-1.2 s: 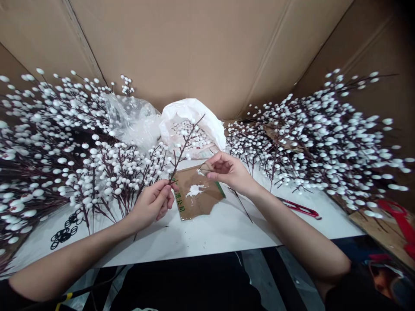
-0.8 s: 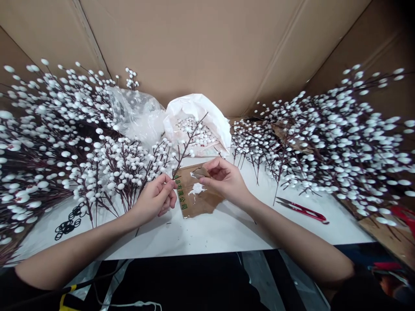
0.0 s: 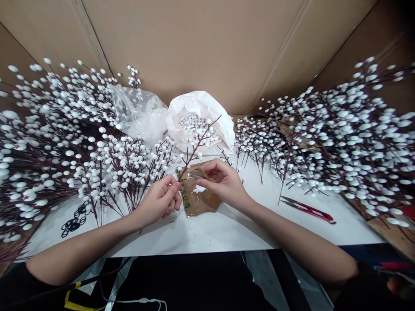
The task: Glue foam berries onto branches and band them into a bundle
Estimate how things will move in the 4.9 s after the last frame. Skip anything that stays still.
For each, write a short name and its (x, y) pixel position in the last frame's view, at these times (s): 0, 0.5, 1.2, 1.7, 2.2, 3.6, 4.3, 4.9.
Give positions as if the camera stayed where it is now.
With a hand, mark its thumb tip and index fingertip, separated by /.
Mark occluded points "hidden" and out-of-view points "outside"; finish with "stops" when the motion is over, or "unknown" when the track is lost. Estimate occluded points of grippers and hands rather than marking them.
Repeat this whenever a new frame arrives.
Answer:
brown branch with white berries: (195, 150) (202, 156) (204, 161) (204, 155) (204, 155) (208, 164) (202, 160) (207, 166)
small cardboard glue applicator: (197, 175) (221, 162) (222, 159) (241, 147) (239, 148) (264, 134) (260, 134) (257, 133)
left hand: (182, 181)/(178, 191) (184, 185)/(177, 192) (185, 187)/(178, 193) (182, 184)/(180, 193) (183, 185)/(181, 194) (186, 189)/(181, 201) (183, 187)/(180, 197) (186, 189)/(180, 200)
right hand: (196, 182)/(203, 174) (213, 172)/(223, 162) (214, 166)/(225, 159) (231, 154)/(244, 147) (228, 154)/(240, 149) (250, 141)/(263, 136) (251, 140)/(260, 137) (253, 139)/(254, 137)

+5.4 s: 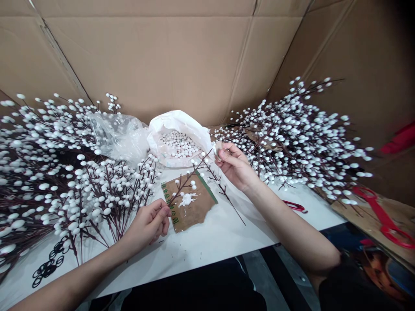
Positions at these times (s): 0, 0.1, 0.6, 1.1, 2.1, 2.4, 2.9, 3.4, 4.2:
brown branch with white berries: (188, 179) (188, 179) (176, 171) (177, 169) (163, 162) (164, 153) (166, 149) (164, 152) (179, 155)
small cardboard glue applicator: (217, 147) (217, 147) (207, 159) (196, 186) (193, 191) (193, 191) (193, 191) (193, 191) hidden
white foam berry: hidden hidden hidden hidden hidden hidden hidden (186, 169) (182, 188)
left hand: (169, 205)/(167, 217) (169, 205)/(166, 217) (164, 199)/(164, 209) (165, 199)/(165, 210) (158, 195)/(160, 202) (157, 186)/(159, 198) (162, 179)/(160, 191) (164, 181)/(158, 193) (177, 187)/(167, 198)
right hand: (218, 152)/(222, 149) (218, 153)/(222, 150) (206, 168)/(209, 158) (195, 196)/(192, 185) (183, 158)/(185, 152) (189, 152)/(186, 150) (179, 157)/(182, 154) (181, 171)/(193, 170) (178, 195)/(185, 187)

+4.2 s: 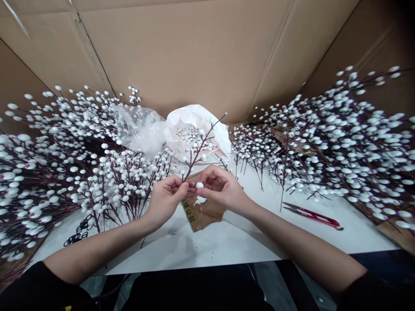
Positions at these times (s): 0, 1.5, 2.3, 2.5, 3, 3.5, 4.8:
brown branch with white berries: (199, 150) (203, 162) (203, 163) (203, 163) (204, 164) (205, 165) (208, 167)
left hand: (195, 183)/(184, 193) (191, 188)/(191, 197) (191, 188)/(188, 199) (191, 188)/(189, 198) (192, 189)/(190, 198) (191, 190)/(192, 198) (194, 193)/(193, 201)
right hand: (196, 191)/(203, 184) (195, 192)/(204, 190) (193, 198)/(204, 192) (193, 197)/(204, 190) (193, 197)/(204, 191) (193, 199)/(202, 191) (197, 197)/(204, 193)

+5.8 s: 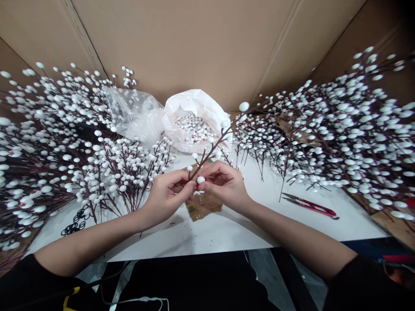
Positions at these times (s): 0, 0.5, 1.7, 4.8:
brown branch with white berries: (209, 154) (207, 155) (207, 156) (255, 135)
left hand: (196, 182)/(194, 191) (196, 182)/(194, 184) (199, 183)/(195, 187) (87, 210)/(79, 225)
right hand: (199, 188)/(205, 180) (201, 186)/(202, 179) (212, 174)/(203, 161) (249, 140)/(244, 145)

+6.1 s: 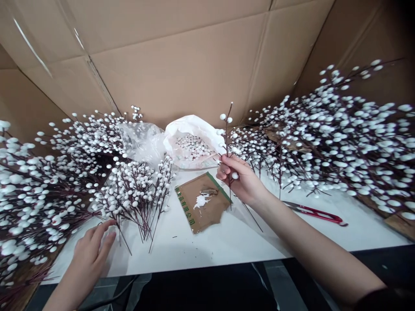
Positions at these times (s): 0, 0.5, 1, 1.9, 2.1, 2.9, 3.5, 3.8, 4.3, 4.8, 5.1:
brown branch with white berries: (228, 154) (229, 153) (230, 150) (210, 159) (208, 161) (209, 162) (206, 165) (207, 167) (208, 169) (198, 179) (197, 187)
left hand: (110, 233)/(114, 226) (183, 162)/(184, 164) (192, 158)/(191, 152) (186, 181)/(189, 174) (188, 183)/(190, 175) (187, 179)/(189, 174) (188, 177)/(191, 174) (190, 178)/(192, 175) (192, 179)/(194, 176) (185, 173)/(190, 172) (185, 173)/(190, 176)
right hand: (220, 157)/(226, 163) (220, 157)/(229, 168) (223, 157)/(228, 166) (196, 174)/(204, 180) (193, 175)/(203, 181) (192, 175)/(203, 185) (194, 179)/(207, 186) (195, 177)/(206, 186) (193, 179)/(207, 186) (198, 178)/(196, 175) (213, 160)/(204, 161)

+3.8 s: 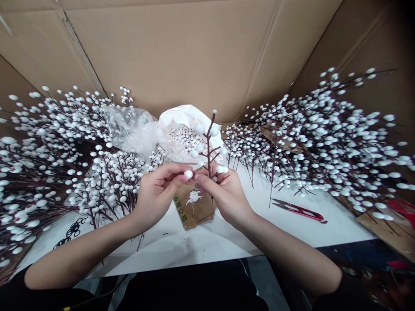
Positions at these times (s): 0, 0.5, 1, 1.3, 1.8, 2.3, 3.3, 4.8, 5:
brown branch with white berries: (209, 162) (210, 165) (198, 176) (196, 185) (206, 199) (226, 197) (228, 200) (218, 204) (218, 205)
white foam berry: (188, 174) (189, 176) (183, 168) (181, 170) (198, 194) hidden hidden hidden hidden
white foam berry: hidden hidden hidden hidden hidden hidden (191, 148) (197, 177) (197, 177)
left hand: (189, 175)/(191, 171) (191, 176)/(192, 172) (183, 168)/(188, 168) (184, 168)/(188, 172) (200, 190)/(210, 186) (188, 157)/(188, 160) (195, 151)/(193, 144) (200, 181)/(198, 175) (201, 180)/(198, 174)
right hand: (194, 174)/(205, 183) (192, 175)/(207, 184) (198, 175)/(195, 171) (216, 156)/(204, 156) (215, 181)/(207, 173) (228, 168)/(229, 171) (214, 170)/(219, 177) (199, 186)/(209, 187) (203, 182)/(210, 186)

